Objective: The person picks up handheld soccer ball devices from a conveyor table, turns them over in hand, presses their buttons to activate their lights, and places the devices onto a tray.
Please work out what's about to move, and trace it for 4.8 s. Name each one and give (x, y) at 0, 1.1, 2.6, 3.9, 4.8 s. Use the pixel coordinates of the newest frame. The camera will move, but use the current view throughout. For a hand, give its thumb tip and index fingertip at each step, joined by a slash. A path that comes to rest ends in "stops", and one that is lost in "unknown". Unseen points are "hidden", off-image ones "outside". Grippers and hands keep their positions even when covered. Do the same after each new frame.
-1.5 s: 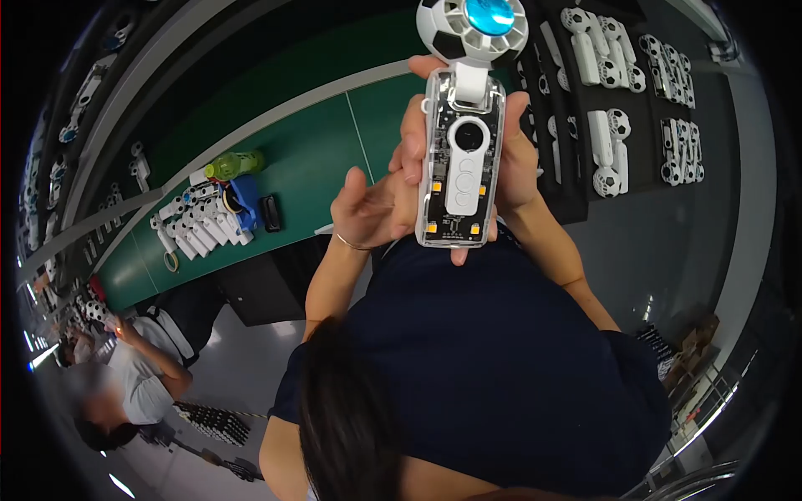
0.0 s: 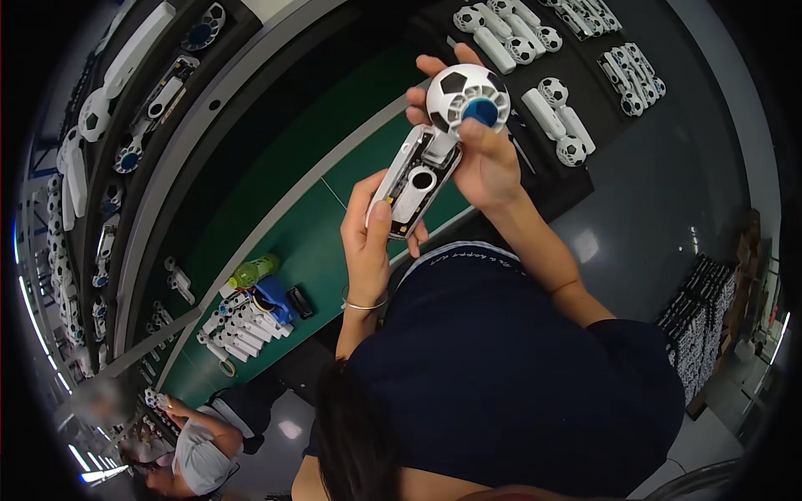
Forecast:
white handheld soccer ball fan: (435, 148) (521, 124) hidden hidden hidden
left hand: (378, 198)/(398, 174) (474, 162)/(471, 119) (395, 264)/(377, 251) unknown
right hand: (464, 129)/(456, 49) (506, 144)/(512, 115) (454, 193)/(438, 171) (445, 196)/(434, 188) (447, 199)/(436, 187)

